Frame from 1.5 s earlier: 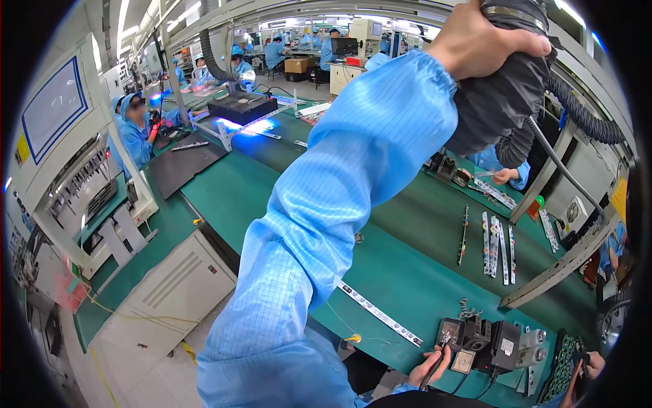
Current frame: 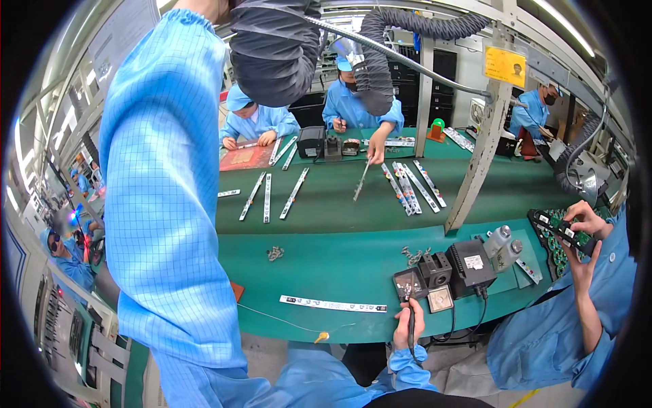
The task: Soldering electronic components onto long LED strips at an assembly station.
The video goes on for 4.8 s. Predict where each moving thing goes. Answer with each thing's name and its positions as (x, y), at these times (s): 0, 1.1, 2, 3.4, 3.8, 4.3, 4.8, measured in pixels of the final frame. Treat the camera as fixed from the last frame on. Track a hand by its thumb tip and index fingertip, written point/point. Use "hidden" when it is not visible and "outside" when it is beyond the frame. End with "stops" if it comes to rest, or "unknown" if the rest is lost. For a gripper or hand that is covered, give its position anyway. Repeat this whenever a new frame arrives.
gray fume extractor hose with metal funnel: (273, 51) (323, 81) (309, 182) (266, 145) (269, 105) (274, 49) (279, 59)
black soldering iron: (412, 320) (412, 322) (410, 319) (449, 294) stops
left hand: outside outside/(252, 15) (302, 289)/(278, 252) (283, 179)/(263, 143) (288, 139)/(262, 99) (278, 70)/(262, 45) (248, 39)/(266, 37)
right hand: (407, 310)/(412, 299) (412, 308)/(417, 297) (416, 306)/(422, 297) (428, 305)/(424, 300) (391, 139)/(399, 112) (373, 107)/(390, 108) (369, 105)/(386, 105)

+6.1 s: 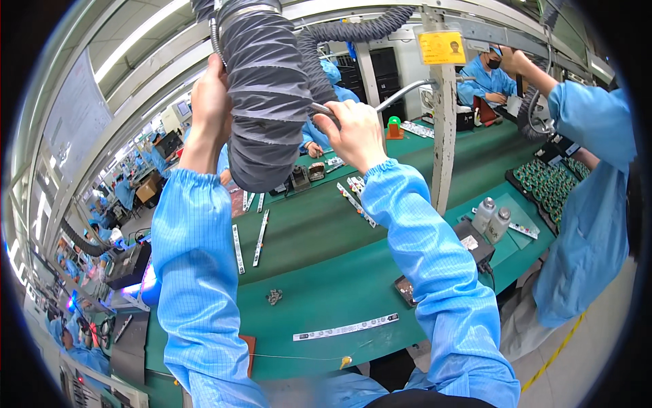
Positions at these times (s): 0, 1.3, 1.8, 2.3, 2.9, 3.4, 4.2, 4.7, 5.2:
gray fume extractor hose with metal funnel: (265, 92) (277, 132) (277, 132) (277, 132) (277, 132) (277, 132) (277, 132) hidden hidden
green solder wire spool on brown stand: (247, 354) (247, 354) (242, 349) (234, 348) (230, 355) (233, 351) (231, 346) (220, 362) (229, 352)
left hand: (209, 54)/(233, 60) (231, 352)/(215, 346) (237, 349)/(228, 344) (232, 348)/(223, 348) (231, 354)/(223, 353) (231, 354)/(224, 353) (223, 342)/(220, 344) (222, 343)/(216, 341) (271, 351)/(264, 338)
right hand: (318, 119)/(328, 109) (240, 212)/(236, 184) (351, 327)/(339, 316) (367, 356)/(366, 353) (367, 361)/(377, 359) (370, 357)/(377, 354) (289, 392)/(295, 382) (253, 397)/(250, 391) (378, 333)/(367, 324)

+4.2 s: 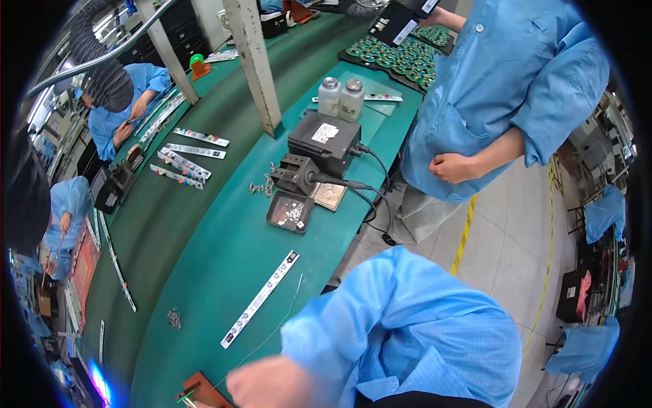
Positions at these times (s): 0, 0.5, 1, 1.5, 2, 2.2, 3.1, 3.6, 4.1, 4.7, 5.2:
green solder wire spool on brown stand: (198, 396) outside (203, 405) stops
left hand: (190, 400)/(191, 403) (191, 399)/(186, 402) (223, 377)/(206, 372) (225, 342)/(204, 335) (180, 332)/(170, 324) (179, 326)/(174, 316) (179, 327)/(175, 321) (173, 329)/(169, 327) (178, 327)/(173, 324) (183, 326)/(172, 320) (216, 335)/(205, 329)
right hand: outside/(265, 405) outside (291, 284)/(272, 283) (281, 313)/(247, 305) (237, 310)/(225, 304) (234, 306)/(224, 300) (250, 307)/(235, 301) (191, 330)/(172, 325) (180, 321)/(170, 318) (219, 294)/(195, 283) (279, 282)/(266, 279)

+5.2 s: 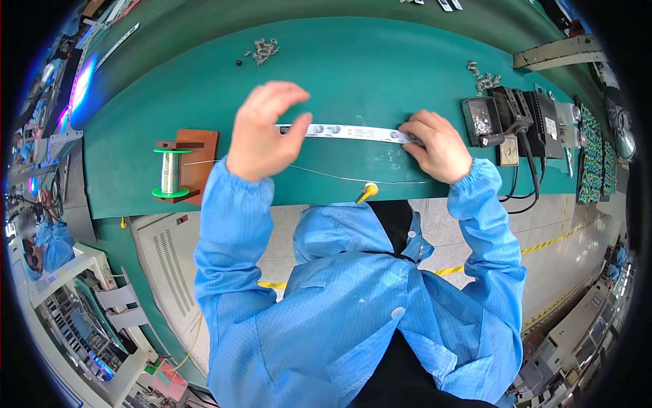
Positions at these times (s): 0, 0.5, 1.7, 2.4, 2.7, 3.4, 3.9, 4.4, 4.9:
long white LED strip: (351, 133) (351, 133) (351, 133) (351, 133) (351, 133) (394, 63) (322, 76) (346, 104) (347, 106)
left hand: (303, 115)/(304, 97) (233, 250)/(214, 169) unknown
right hand: (412, 146)/(406, 129) (580, 213)/(597, 172) (601, 242)/(615, 241) unknown

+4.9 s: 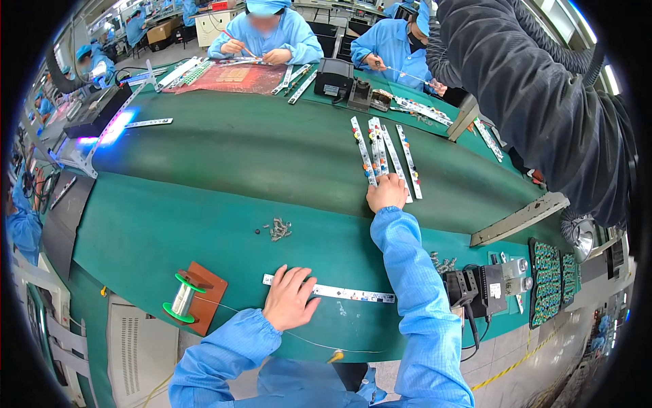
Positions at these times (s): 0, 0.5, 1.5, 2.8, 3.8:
long white LED strip: (363, 151) (360, 149) (325, 320) (327, 327) (330, 329)
long white LED strip: (376, 150) (372, 148) (326, 315) stops
left hand: (316, 300)/(314, 281) (316, 298)/(317, 283) (279, 299)/(279, 290) (266, 289)/(258, 274) (267, 299)/(261, 287)
right hand: (372, 187)/(378, 180) (375, 182)/(375, 181) (382, 330)/(380, 325) (393, 312)/(399, 299) (392, 321)/(401, 310)

